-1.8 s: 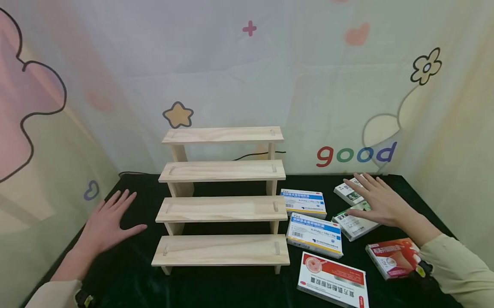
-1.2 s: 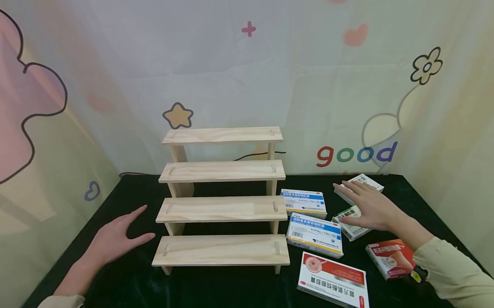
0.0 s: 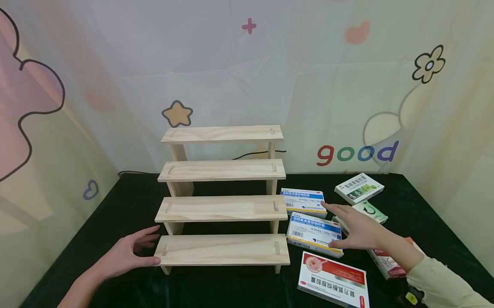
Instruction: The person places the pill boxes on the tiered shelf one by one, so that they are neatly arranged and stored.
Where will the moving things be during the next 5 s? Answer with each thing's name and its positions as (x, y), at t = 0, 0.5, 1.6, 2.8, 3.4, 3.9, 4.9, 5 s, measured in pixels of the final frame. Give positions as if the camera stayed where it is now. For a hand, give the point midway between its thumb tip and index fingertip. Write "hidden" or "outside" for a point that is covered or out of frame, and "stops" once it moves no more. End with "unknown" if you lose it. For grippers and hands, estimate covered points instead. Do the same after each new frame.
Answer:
blue and white pill box: (315, 234) (315, 234) (314, 234) (322, 213) (320, 198) (316, 185) (303, 166) (300, 164)
right hand: (321, 218) (320, 226) (320, 232) (329, 212) (328, 200) (325, 188) (313, 169) (311, 167)

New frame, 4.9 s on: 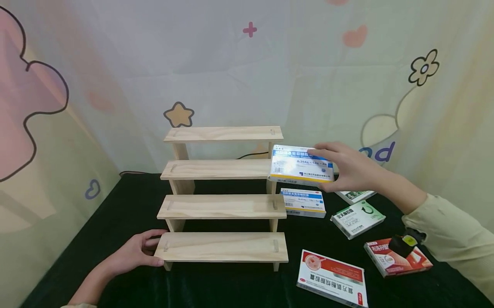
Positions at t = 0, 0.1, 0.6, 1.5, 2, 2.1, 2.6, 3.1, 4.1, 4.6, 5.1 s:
blue and white pill box: (302, 165) (299, 163) (284, 153) (254, 143) (241, 139) (239, 139) (226, 133) (215, 131) (206, 131) (203, 131) (200, 131)
right hand: (312, 168) (309, 166) (296, 156) (267, 147) (255, 144) (252, 143) (240, 138) (229, 136) (222, 135) (220, 135) (218, 135)

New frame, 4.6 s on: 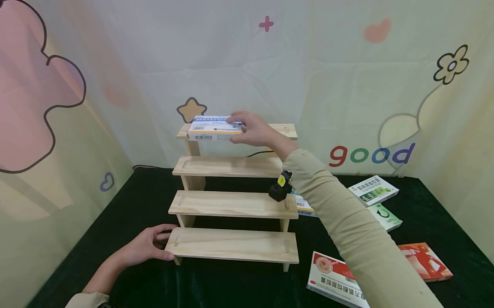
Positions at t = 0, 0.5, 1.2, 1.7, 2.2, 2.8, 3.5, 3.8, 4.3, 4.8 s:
right hand: (232, 132) (230, 132) (241, 129) (261, 133) (285, 141) (308, 152) (318, 167) (319, 172) (322, 181) (325, 193)

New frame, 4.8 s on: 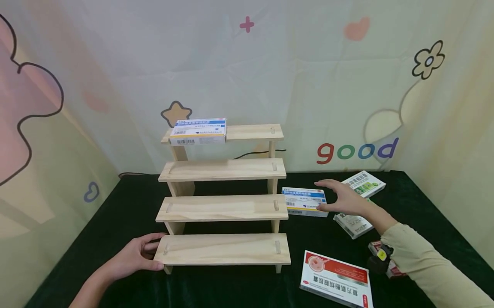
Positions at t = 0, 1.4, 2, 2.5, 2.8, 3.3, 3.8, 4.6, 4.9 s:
blue and white pill box: (305, 202) (304, 201) (309, 200) (314, 195) (316, 192) (323, 175) (322, 151) (310, 133) (304, 126)
right hand: (314, 191) (314, 198) (319, 196) (324, 191) (328, 187) (335, 174) (336, 153) (326, 136) (319, 129)

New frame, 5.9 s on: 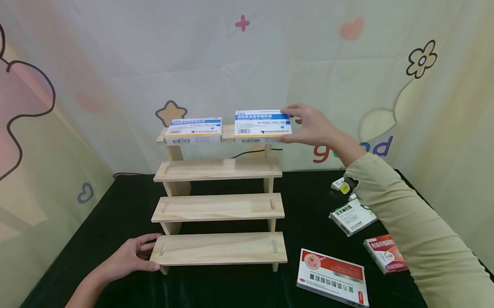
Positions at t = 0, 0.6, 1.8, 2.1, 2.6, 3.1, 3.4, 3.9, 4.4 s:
blue and white pill box: (262, 126) (254, 127) stops
right hand: (281, 128) (272, 129) (270, 130) (269, 129) (270, 129) (281, 129) (292, 131) (306, 140) (315, 153)

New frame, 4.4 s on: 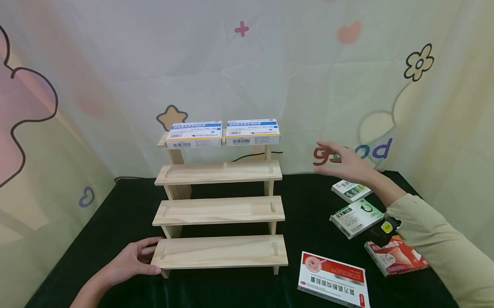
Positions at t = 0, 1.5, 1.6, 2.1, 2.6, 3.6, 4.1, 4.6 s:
white pill box with red stripe: (332, 280) (332, 280) (332, 280) (332, 280) (332, 280) (333, 280) (333, 278) (330, 264)
right hand: (314, 155) (331, 214) (331, 218) (331, 235) (330, 255) (329, 271) (330, 268) (329, 256)

